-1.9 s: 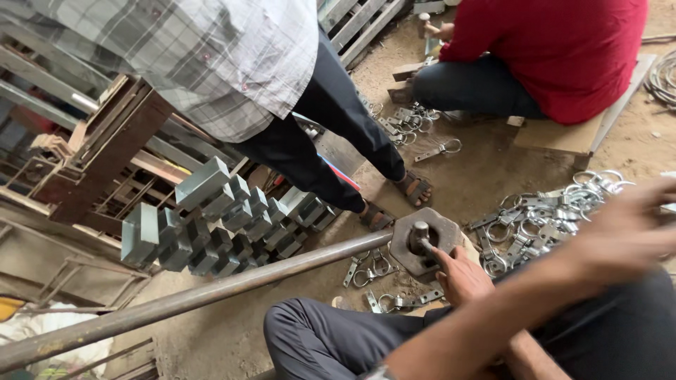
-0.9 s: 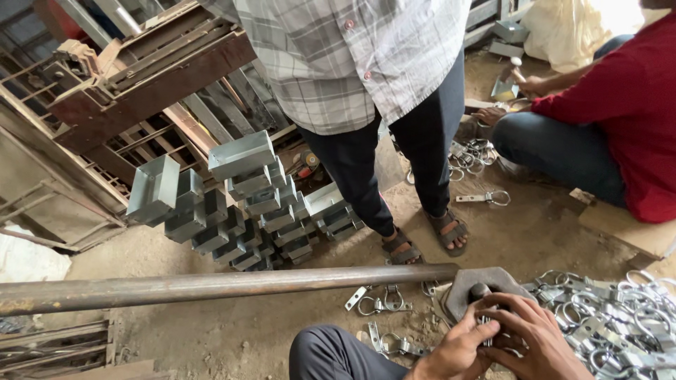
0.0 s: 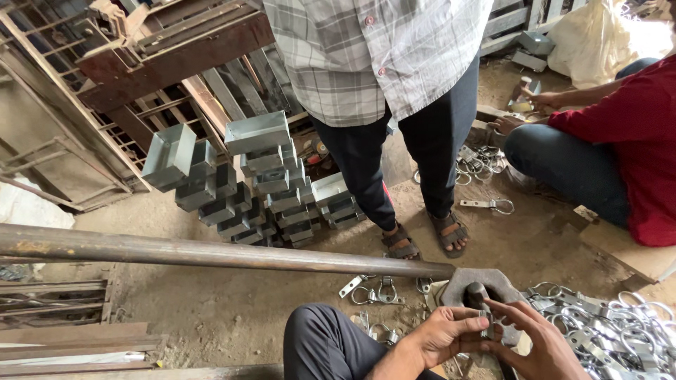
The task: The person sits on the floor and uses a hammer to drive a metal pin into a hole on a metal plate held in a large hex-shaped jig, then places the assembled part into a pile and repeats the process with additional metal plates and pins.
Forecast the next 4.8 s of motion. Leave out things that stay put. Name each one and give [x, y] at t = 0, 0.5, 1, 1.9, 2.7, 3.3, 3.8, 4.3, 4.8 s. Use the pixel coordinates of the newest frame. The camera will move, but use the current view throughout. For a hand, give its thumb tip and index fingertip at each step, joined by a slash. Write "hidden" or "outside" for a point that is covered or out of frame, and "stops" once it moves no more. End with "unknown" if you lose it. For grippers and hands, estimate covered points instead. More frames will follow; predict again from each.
small bent metal clip: [487, 324] [488, 321] [487, 322] [487, 310] [484, 303] [482, 303] stops
left hand: [481, 321]/[491, 320] [482, 318]/[491, 318] [483, 319]/[490, 319] [477, 307]/[486, 306] [475, 297]/[488, 300] [476, 300]/[487, 300] [477, 303]/[483, 295] [474, 307]/[478, 302] [471, 310]/[472, 306]
right hand: [483, 346]/[483, 298] [492, 341]/[487, 296] [490, 340]/[487, 303] [490, 328]/[484, 293] [483, 322]/[478, 285] [482, 322]/[479, 281] [477, 325]/[476, 288] [473, 324]/[474, 281] [484, 317]/[483, 299]

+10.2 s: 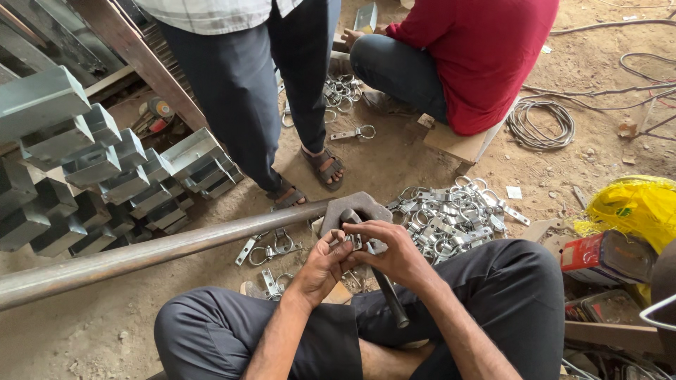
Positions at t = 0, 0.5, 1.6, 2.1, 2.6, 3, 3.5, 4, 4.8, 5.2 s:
ball-peen hammer: [377, 269] [377, 269] [377, 269] [377, 269] [377, 269] [377, 269] [377, 269] [375, 240] [402, 239] [402, 226]
small bent metal clip: [352, 242] [351, 238] [377, 113] [360, 90] [339, 132] stops
metal plate with ring: hidden hidden hidden hidden hidden hidden outside outside [322, 222] [337, 240]
left hand: [348, 242]/[348, 236] [342, 233]/[348, 232] [340, 204]/[334, 199] [339, 235]/[333, 223] [337, 215]/[332, 203] [340, 231]/[337, 227] [312, 310]/[310, 314] outside [325, 223]/[306, 220] [346, 255]/[316, 240]
right hand: [354, 257]/[345, 226] [356, 249]/[349, 226] [404, 163]/[391, 164] [395, 135]/[372, 134] [401, 150]/[388, 161] [385, 202]/[384, 208] [371, 255]/[367, 223] [364, 249]/[362, 216] [388, 234]/[390, 216] [392, 227]/[396, 198]

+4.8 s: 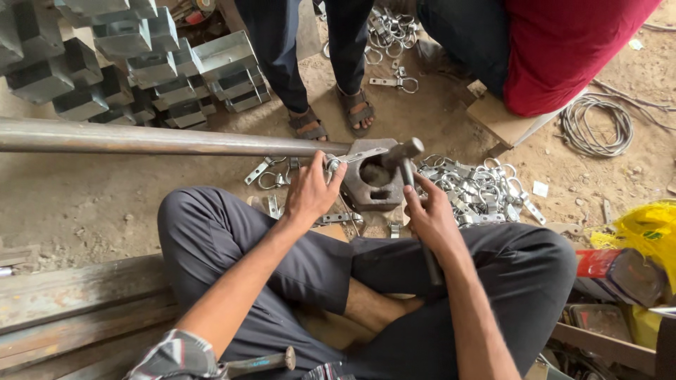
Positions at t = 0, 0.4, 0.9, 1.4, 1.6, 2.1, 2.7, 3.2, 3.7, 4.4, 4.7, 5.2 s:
ball-peen hammer: [415, 201] [419, 187] [392, 188] [377, 187] [384, 178] [378, 182] [372, 186] [373, 181] [376, 180] [370, 185] [384, 182] [393, 180]
metal plate with ring: [340, 164] [350, 186] [334, 183] [332, 184] [331, 184] [331, 187] [333, 187] [338, 180] [339, 174] [341, 176] [341, 171] [340, 170]
left hand: [344, 164]/[325, 158] [355, 202]/[329, 181] [342, 197]/[313, 179] [335, 209]/[315, 179] [333, 210]/[313, 178] [338, 214]/[313, 181] [341, 212]/[319, 187] [344, 204]/[319, 173] [343, 195]/[325, 174] [347, 197]/[324, 167] [346, 190]/[327, 172] [336, 179]/[330, 173]
right hand: [405, 190]/[411, 174] [412, 184]/[424, 156] [381, 191]/[386, 159] [367, 191]/[367, 161] [371, 183]/[375, 151] [366, 186]/[366, 156] [363, 191]/[364, 159] [363, 186]/[365, 154] [364, 187]/[367, 155] [360, 189]/[361, 159] [372, 182]/[383, 152] [382, 178]/[396, 149]

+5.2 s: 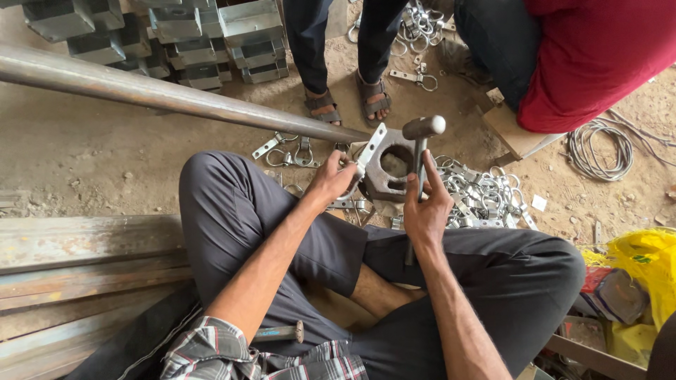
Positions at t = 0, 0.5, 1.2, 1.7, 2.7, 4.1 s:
ball-peen hammer: [417, 179] [400, 177] [386, 182] [388, 181] [395, 194] [397, 196]
metal plate with ring: [361, 163] [357, 175] [359, 171] [359, 169] [361, 186] [362, 184]
left hand: [357, 170]/[351, 164] [361, 193]/[347, 167] [360, 198]/[343, 157] [360, 196]/[346, 158] [362, 215]/[346, 172] [365, 204]/[348, 172]
right hand: [411, 175]/[429, 149] [391, 182]/[401, 151] [382, 185]/[386, 155] [384, 184]/[391, 155] [388, 207]/[396, 171] [390, 208]/[400, 173]

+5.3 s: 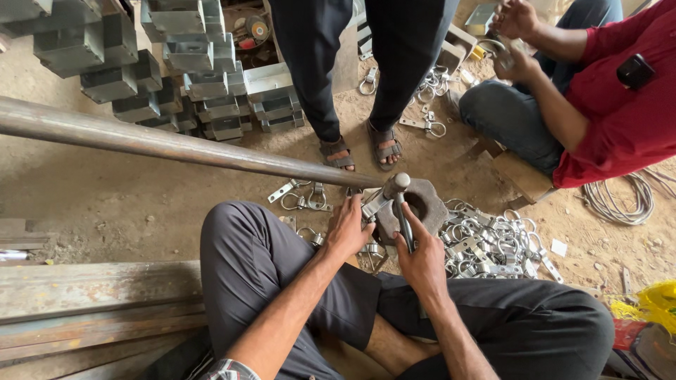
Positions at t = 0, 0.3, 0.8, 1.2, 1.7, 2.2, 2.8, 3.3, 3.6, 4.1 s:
ball-peen hammer: [405, 224] [404, 224] [405, 226] [420, 226] [403, 236] [403, 241] [430, 237] [431, 232] stops
metal plate with ring: [370, 209] [370, 208] [371, 204] [388, 190] [370, 195] [371, 199] [355, 174] [366, 159] [367, 166] [379, 167]
left hand: [373, 227]/[359, 195] [378, 224]/[364, 197] [372, 220]/[366, 193] [371, 197]/[384, 173] [370, 192]/[363, 191] [372, 196]/[364, 197] [339, 170]/[352, 186] [360, 160]/[363, 161] [372, 177]/[365, 160] [377, 161]/[371, 165]
right hand: [397, 235]/[406, 199] [396, 235]/[405, 200] [397, 236]/[407, 202] [409, 240]/[416, 205] [395, 250]/[402, 215] [395, 253]/[404, 217] [420, 241]/[437, 215] [420, 236]/[435, 206] [417, 232]/[432, 202] [416, 230]/[433, 199]

